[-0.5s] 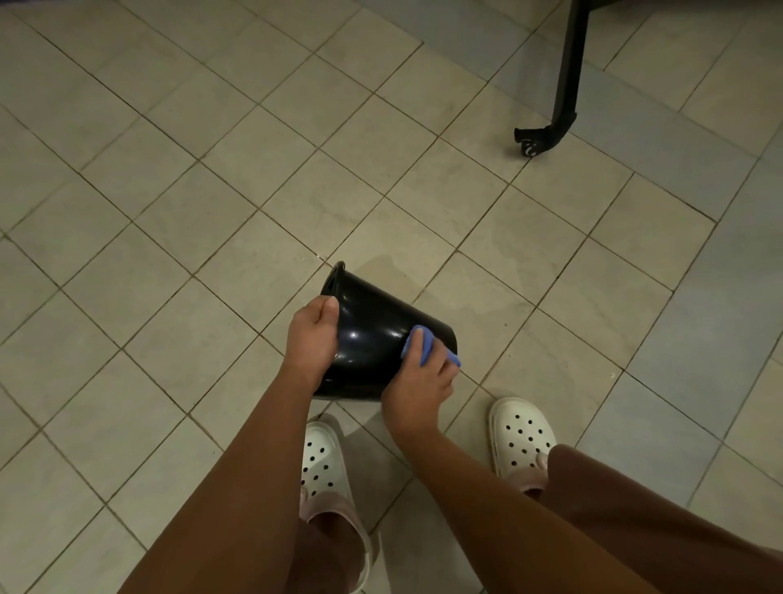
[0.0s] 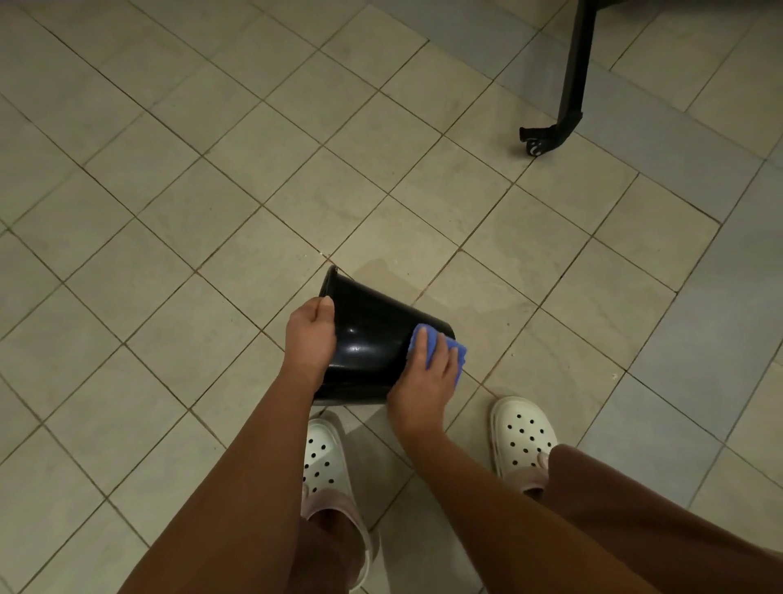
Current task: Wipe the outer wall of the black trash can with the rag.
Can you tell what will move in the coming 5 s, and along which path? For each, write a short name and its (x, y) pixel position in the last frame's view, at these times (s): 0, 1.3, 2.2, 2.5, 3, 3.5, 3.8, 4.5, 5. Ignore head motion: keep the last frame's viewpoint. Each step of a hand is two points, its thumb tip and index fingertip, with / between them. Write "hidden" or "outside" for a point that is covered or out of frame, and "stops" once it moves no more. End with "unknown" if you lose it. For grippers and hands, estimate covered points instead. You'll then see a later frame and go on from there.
black plastic trash can: (377, 343) (389, 362) (375, 366) (379, 345) (372, 341) (374, 341) (386, 347) (385, 343) (392, 343)
blue rag: (436, 349) (379, 364) (468, 341) (452, 308) (426, 323) (438, 330) (357, 352) (354, 298) (364, 291)
left hand: (324, 296)/(340, 308) (324, 316)/(344, 321) (323, 281)/(329, 303) (322, 288)/(334, 300) (314, 284)/(329, 300) (318, 286)/(333, 300) (316, 292)/(345, 310) (328, 287)/(360, 301) (341, 292)/(369, 303)
right hand: (394, 379)/(425, 328) (353, 417)/(343, 358) (452, 361)/(456, 326) (436, 317)/(467, 285) (446, 316)/(445, 288) (426, 348)/(442, 315) (357, 387)/(351, 338) (359, 320)/(353, 276) (367, 310)/(366, 273)

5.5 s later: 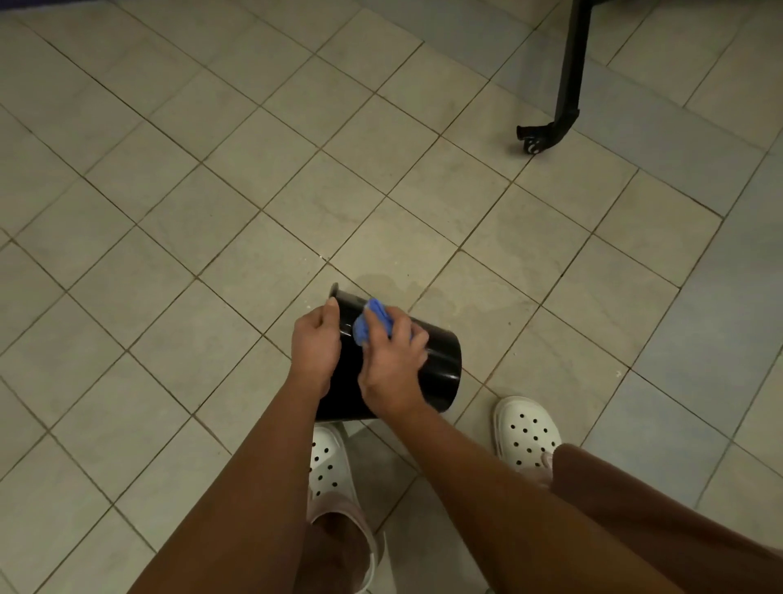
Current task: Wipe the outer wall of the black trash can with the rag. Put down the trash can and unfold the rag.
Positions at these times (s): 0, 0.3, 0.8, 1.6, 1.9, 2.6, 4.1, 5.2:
black plastic trash can: (387, 360) (372, 355) (362, 367) (372, 350) (354, 339) (302, 333) (314, 318) (314, 318)
blue rag: (372, 321) (439, 330) (422, 326) (457, 352) (451, 342) (456, 329) (451, 327) (448, 283)
left hand: (330, 299)/(352, 319) (311, 297)/(334, 310) (295, 305)/(316, 318) (324, 271)/(332, 296) (327, 280)/(325, 281) (344, 277)/(345, 291) (415, 290)/(390, 255) (446, 305)/(437, 282)
right hand: (363, 345)/(371, 303) (430, 351)/(446, 316) (411, 349)/(426, 309) (448, 371)/(461, 347) (445, 360)/(458, 336) (454, 345)/(466, 320) (476, 319)/(477, 292) (470, 304)/(466, 281)

